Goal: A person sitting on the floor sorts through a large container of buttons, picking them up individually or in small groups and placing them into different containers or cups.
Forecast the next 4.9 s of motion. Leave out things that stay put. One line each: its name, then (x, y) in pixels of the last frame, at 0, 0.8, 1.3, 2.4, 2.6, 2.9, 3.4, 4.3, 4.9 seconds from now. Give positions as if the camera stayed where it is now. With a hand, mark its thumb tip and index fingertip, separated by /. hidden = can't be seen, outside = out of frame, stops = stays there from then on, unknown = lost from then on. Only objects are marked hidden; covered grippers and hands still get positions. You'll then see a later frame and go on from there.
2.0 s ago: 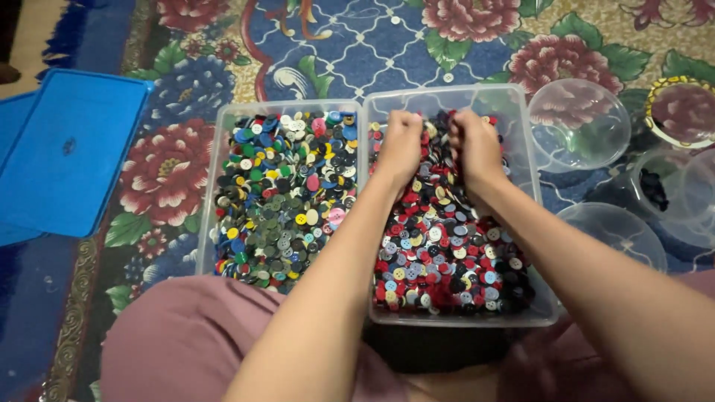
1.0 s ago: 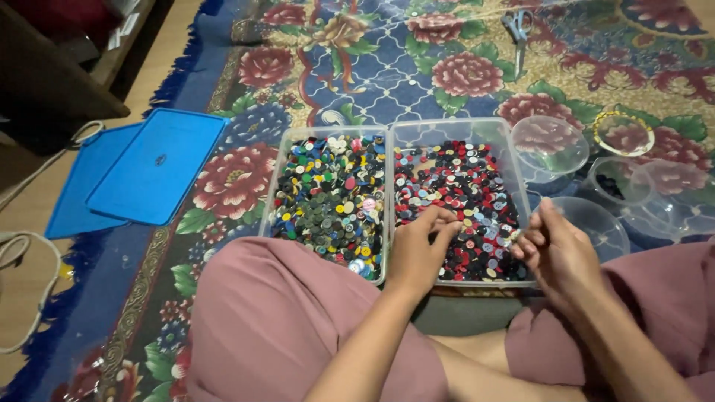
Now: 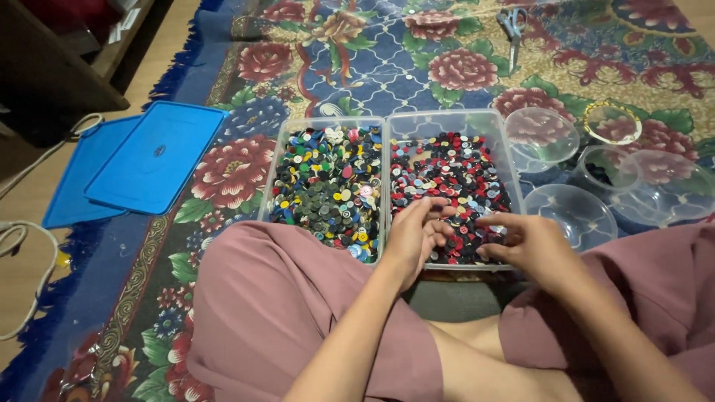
left hand: (426, 201)/(444, 200) (461, 236)/(461, 236) (445, 206)/(452, 202) (458, 259)/(464, 251) (460, 259)/(462, 253) (465, 238)/(467, 239) (477, 207)/(478, 207) (452, 168)/(465, 184) (467, 216)/(477, 216)
right hand: (486, 254)/(482, 229) (536, 197)/(541, 223) (467, 251)/(486, 247) (493, 261)/(480, 242) (488, 259)/(484, 247) (490, 241)/(488, 240) (516, 199)/(517, 208) (556, 185)/(553, 191) (480, 228)/(476, 217)

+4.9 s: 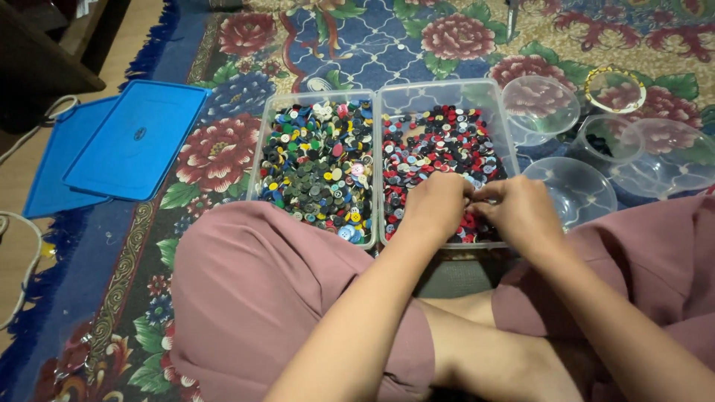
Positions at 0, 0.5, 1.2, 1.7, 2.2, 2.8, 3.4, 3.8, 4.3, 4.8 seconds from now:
handful of black buttons: (545, 193) (546, 196) hidden hidden hidden (538, 190) hidden hidden hidden (513, 195)
left hand: (463, 199)/(473, 199) (445, 162)/(458, 182) (463, 204)/(461, 206) (452, 205)/(458, 205) (443, 168)/(448, 173) (470, 202)/(464, 194) (457, 190)/(458, 193) (456, 168)/(453, 176) (420, 162)/(443, 176) (432, 202)/(428, 187)
right hand: (477, 212)/(473, 200) (543, 176)/(548, 185) (483, 211)/(479, 201) (484, 211)/(483, 205) (475, 216)/(468, 207) (533, 166)/(540, 180) (497, 175)/(517, 195) (475, 213)/(471, 203) (499, 181)/(500, 185) (503, 165)/(493, 172)

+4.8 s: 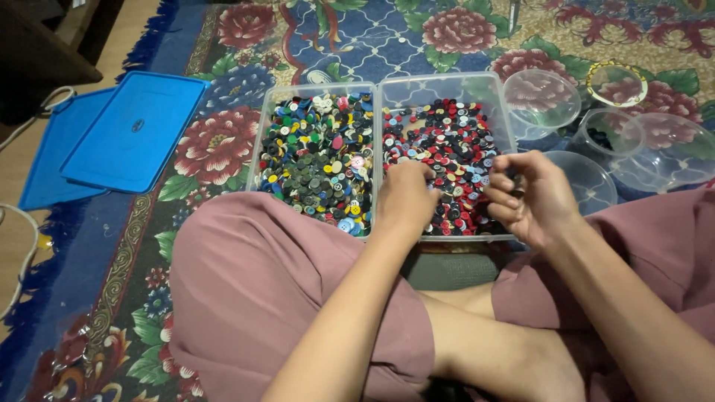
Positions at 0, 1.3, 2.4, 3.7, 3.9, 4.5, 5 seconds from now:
handful of black buttons: (518, 185) hidden (499, 185) (496, 195) (495, 196) (498, 192) (510, 193)
left hand: (436, 192)/(432, 177) (417, 166)/(427, 170) (429, 203)/(432, 198) (420, 202)/(418, 195) (420, 193)/(414, 192) (388, 151)/(392, 170) (448, 196)/(444, 195)
right hand: (510, 154)/(499, 161) (453, 191)/(457, 180) (506, 137)/(493, 162) (475, 171)/(477, 187) (458, 208)/(456, 191) (459, 188)/(464, 189) (507, 152)/(502, 176)

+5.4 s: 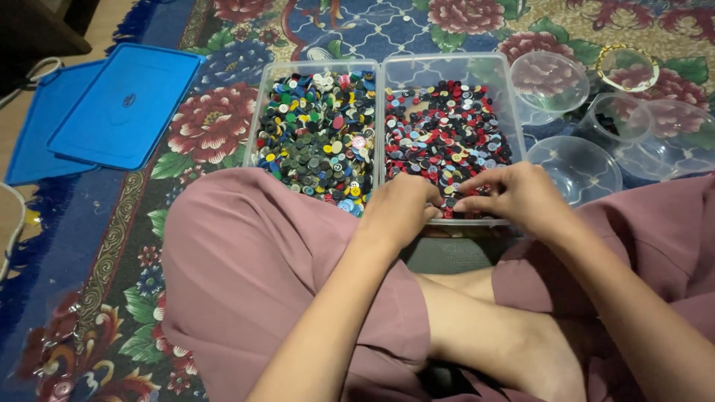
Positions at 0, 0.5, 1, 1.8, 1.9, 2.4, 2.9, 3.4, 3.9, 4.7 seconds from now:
handful of black buttons: (521, 179) (536, 179) (551, 179) (513, 198) (508, 201) (502, 180) hidden hidden hidden hidden
left hand: (432, 210)/(439, 208) (422, 188)/(435, 184) (446, 216)/(453, 212) (466, 158)/(467, 164) (468, 157)/(468, 164) (437, 132)/(459, 137) (537, 170)/(529, 163) (506, 189)/(514, 160) (442, 181)/(450, 165) (439, 184)/(453, 179)
right hand: (465, 211)/(467, 195) (507, 164)/(508, 178) (548, 137)/(548, 159) (483, 163)/(475, 174) (486, 163)/(477, 171) (523, 142)/(493, 149) (537, 145)/(518, 150) (712, 37)/(669, 79) (624, 96)/(621, 103) (600, 95)/(623, 61)

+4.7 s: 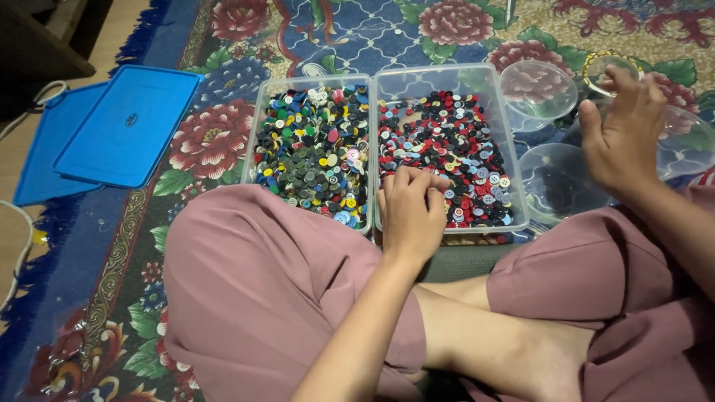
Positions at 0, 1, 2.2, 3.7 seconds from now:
left hand: (433, 193)/(447, 188) (436, 202)/(438, 187) (487, 197)/(476, 194) (465, 194)/(460, 192)
right hand: (587, 103)/(607, 70) (508, 221)/(499, 207) (544, 156)/(547, 155) (561, 185)/(552, 162)

